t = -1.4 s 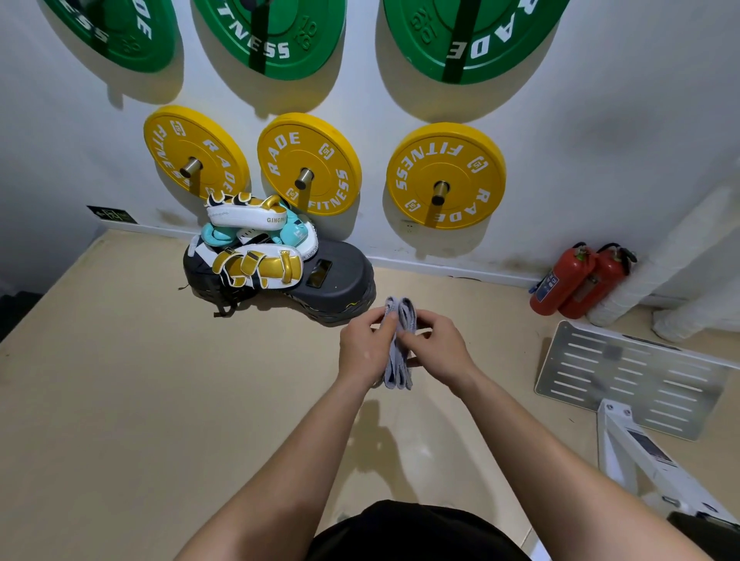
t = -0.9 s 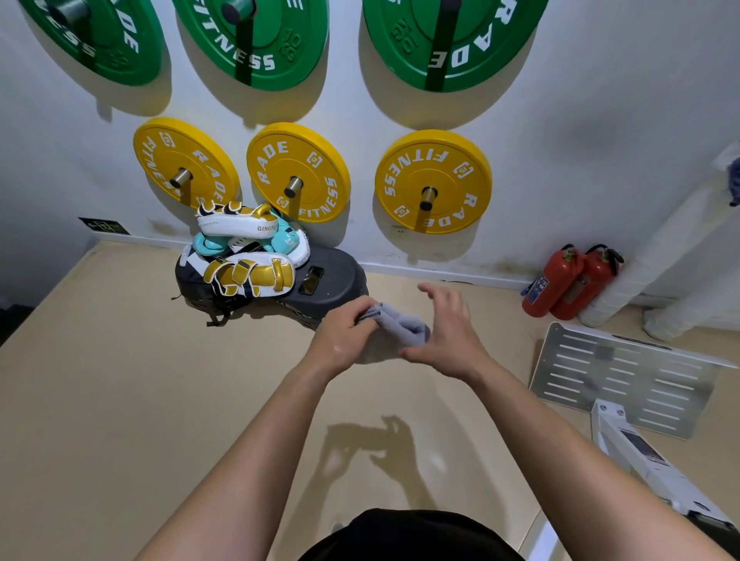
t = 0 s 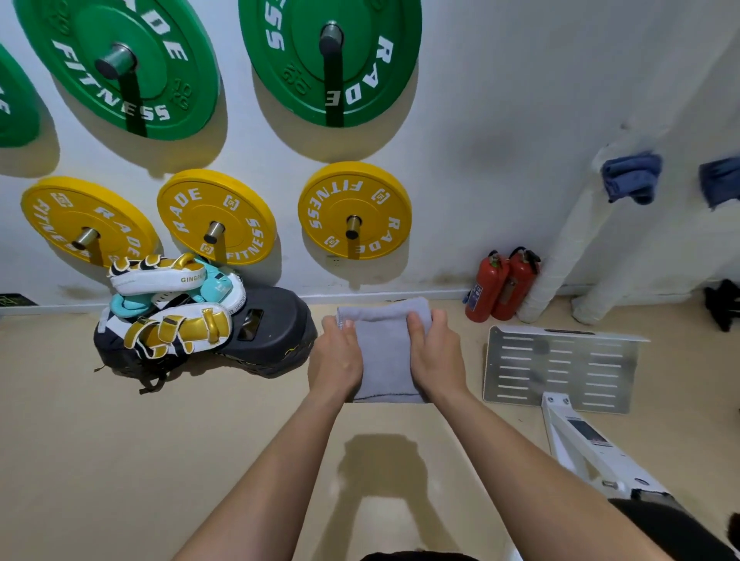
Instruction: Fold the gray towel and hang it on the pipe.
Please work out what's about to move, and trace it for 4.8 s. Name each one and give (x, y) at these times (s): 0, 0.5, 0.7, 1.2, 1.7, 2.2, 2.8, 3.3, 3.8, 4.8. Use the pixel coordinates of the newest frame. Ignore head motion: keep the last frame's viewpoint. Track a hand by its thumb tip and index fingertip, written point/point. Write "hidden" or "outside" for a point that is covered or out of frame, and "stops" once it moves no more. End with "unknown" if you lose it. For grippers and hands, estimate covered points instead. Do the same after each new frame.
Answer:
gray towel: (385, 350) (528, 235) (579, 186) (709, 16) outside outside outside outside outside outside
left hand: (345, 318)/(342, 331) (497, 196)/(485, 208) (551, 141)/(539, 154) outside outside outside outside outside outside outside
right hand: (416, 310)/(424, 324) (573, 199)/(569, 212) (628, 163)/(618, 169) outside outside outside outside outside outside outside

